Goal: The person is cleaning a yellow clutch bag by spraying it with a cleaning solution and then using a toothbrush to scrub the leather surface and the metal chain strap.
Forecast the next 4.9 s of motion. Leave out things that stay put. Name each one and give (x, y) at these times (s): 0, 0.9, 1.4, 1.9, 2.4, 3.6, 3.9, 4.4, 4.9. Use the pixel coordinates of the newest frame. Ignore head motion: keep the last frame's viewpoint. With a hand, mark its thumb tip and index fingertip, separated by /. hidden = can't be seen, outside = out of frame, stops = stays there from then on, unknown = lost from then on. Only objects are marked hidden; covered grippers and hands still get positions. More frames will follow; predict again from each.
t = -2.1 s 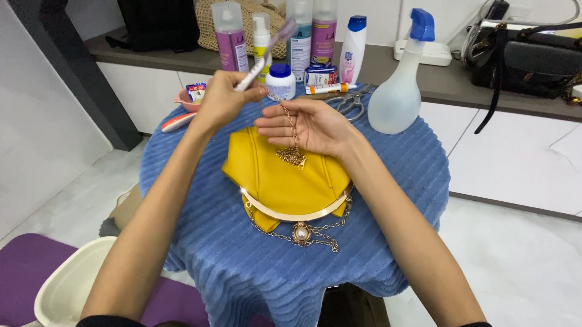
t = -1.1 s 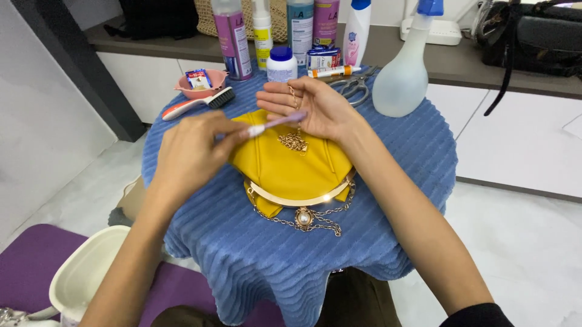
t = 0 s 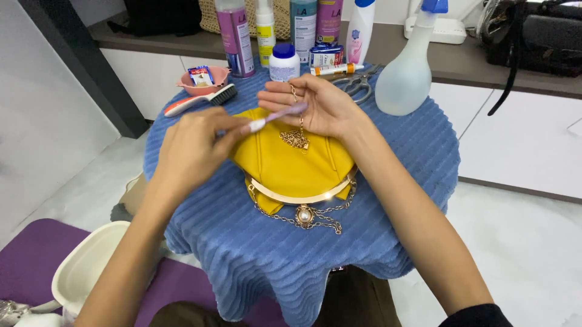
purple and white toothbrush: (260, 124) (273, 42) (258, 85) (262, 125) (259, 113) (272, 64) (265, 64) (259, 116) (258, 140)
left hand: (248, 128)/(254, 127) (277, 66)/(277, 69) (248, 96)/(247, 91) (250, 137)/(247, 135) (245, 123)/(244, 121) (278, 86)/(281, 84) (257, 84)/(255, 80) (242, 124)/(243, 124) (241, 148)/(241, 147)

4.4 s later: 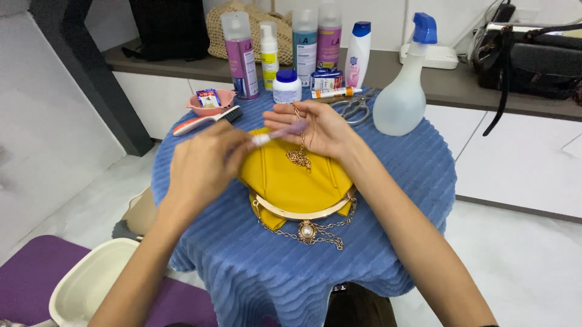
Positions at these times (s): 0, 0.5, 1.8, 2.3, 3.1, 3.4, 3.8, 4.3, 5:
purple and white toothbrush: (266, 138) (264, 161) (284, 172) (286, 82) (254, 79) (269, 128) (272, 132) (269, 157) (269, 134)
left hand: (249, 146)/(251, 145) (248, 168)/(248, 167) (268, 195)/(277, 177) (285, 108)/(284, 111) (250, 98)/(252, 92) (259, 136)/(261, 127) (261, 141)/(263, 134) (256, 164)/(261, 159) (253, 146)/(259, 143)
right hand: (294, 102)/(273, 107) (299, 100)/(276, 102) (303, 101)/(281, 98) (298, 100)/(284, 107) (296, 103)/(280, 110) (300, 100)/(276, 102) stops

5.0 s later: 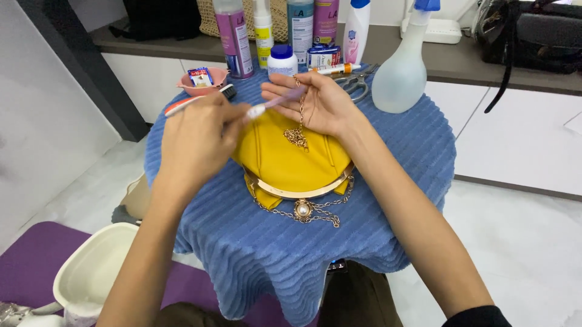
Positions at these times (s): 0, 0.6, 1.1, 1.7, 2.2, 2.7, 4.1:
purple and white toothbrush: (260, 109) (282, 60) (258, 50) (256, 114) (257, 119) (253, 105) (260, 100)
left hand: (243, 121)/(250, 119) (275, 88)/(286, 82) (248, 72)/(241, 77) (236, 124)/(239, 119) (235, 129)/(240, 123) (235, 117)/(238, 111) (250, 110)/(249, 109)
right hand: (296, 76)/(270, 76) (285, 81)/(282, 92) (283, 81)/(273, 95) (291, 75)/(263, 79) (292, 76)/(264, 80) (291, 75)/(263, 80) (293, 75)/(272, 82)

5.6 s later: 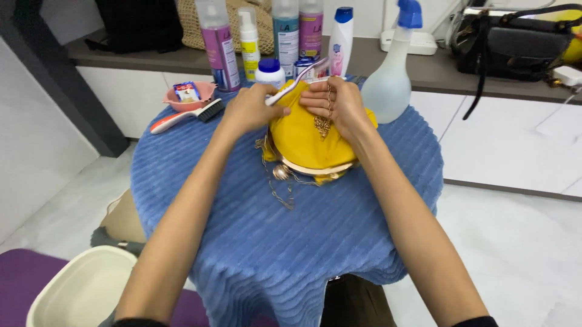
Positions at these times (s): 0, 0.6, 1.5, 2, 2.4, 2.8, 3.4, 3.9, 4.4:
purple and white toothbrush: (290, 87) (288, 97) (288, 118) (285, 97) (290, 108) (292, 111) (291, 102) (286, 79) (308, 55)
left hand: (284, 109)/(279, 94) (278, 101)/(281, 92) (272, 121)/(277, 112) (274, 105)/(276, 94) (279, 110)/(281, 102) (280, 114)/(283, 107) (279, 109)/(281, 102) (291, 103)/(301, 85) (309, 88)/(309, 88)
right hand: (329, 79)/(310, 88) (321, 79)/(300, 81) (323, 80)/(299, 81) (323, 77)/(299, 78) (325, 78)/(301, 75) (325, 77)/(302, 74) (325, 78)/(302, 77) (308, 91)/(286, 103) (301, 96)/(281, 108)

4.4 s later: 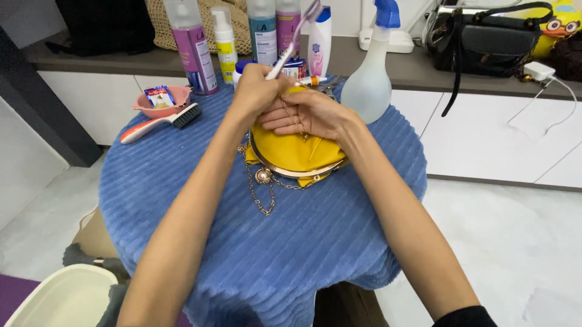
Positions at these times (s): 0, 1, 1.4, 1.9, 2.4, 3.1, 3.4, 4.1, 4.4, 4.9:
purple and white toothbrush: (287, 53) (267, 93) (263, 92) (273, 116) (272, 99) (270, 94) (273, 104) (277, 106) (283, 103) (275, 107)
left hand: (291, 88)/(290, 87) (246, 100)/(250, 98) (244, 98)/(248, 93) (251, 117)/(255, 117) (254, 104)/(257, 102) (249, 101)/(252, 99) (255, 111)/(259, 109) (263, 105)/(260, 113) (269, 103)/(265, 110) (260, 108)/(254, 116)
right hand: (282, 96)/(262, 109) (304, 74)/(281, 75) (303, 76)/(280, 77) (303, 77)/(283, 76) (306, 77)/(285, 75) (307, 76)/(285, 74) (307, 75)/(286, 74) (309, 73)/(290, 67) (305, 76)/(285, 71) (305, 77)/(287, 73)

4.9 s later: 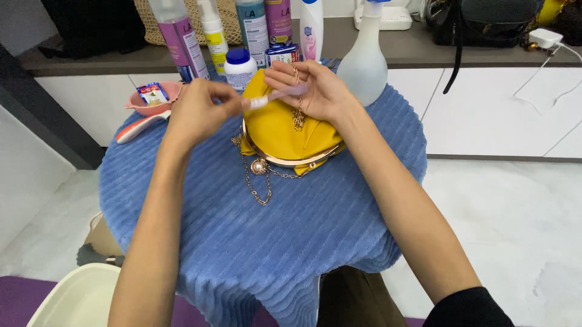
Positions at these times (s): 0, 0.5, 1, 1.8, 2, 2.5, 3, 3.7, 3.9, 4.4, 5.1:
purple and white toothbrush: (263, 100) (254, 76) (220, 58) (266, 87) (269, 103) (263, 91) (266, 96) (286, 97) (281, 58) (245, 43) (246, 83)
gold chain strap: (299, 107) (287, 110) (288, 108) (300, 107) (299, 108) (300, 107) (300, 109) (318, 104) (311, 111) (292, 115) (296, 103)
left hand: (246, 102)/(242, 110) (264, 103)/(269, 83) (236, 85)/(234, 81) (253, 88)/(250, 97) (257, 102)/(252, 107) (249, 91)/(244, 100) (252, 94)/(249, 101) (284, 100)/(276, 104) (287, 74)/(282, 103) (263, 59)/(254, 70) (239, 83)/(241, 86)
right hand: (292, 66)/(273, 64) (268, 84)/(264, 104) (270, 80)/(265, 99) (301, 54)/(279, 52) (299, 59)/(277, 59) (299, 59)/(277, 56) (296, 65)/(273, 62) (314, 64)/(294, 63) (291, 76)/(279, 82) (277, 90)/(267, 104) (292, 60)/(273, 54)

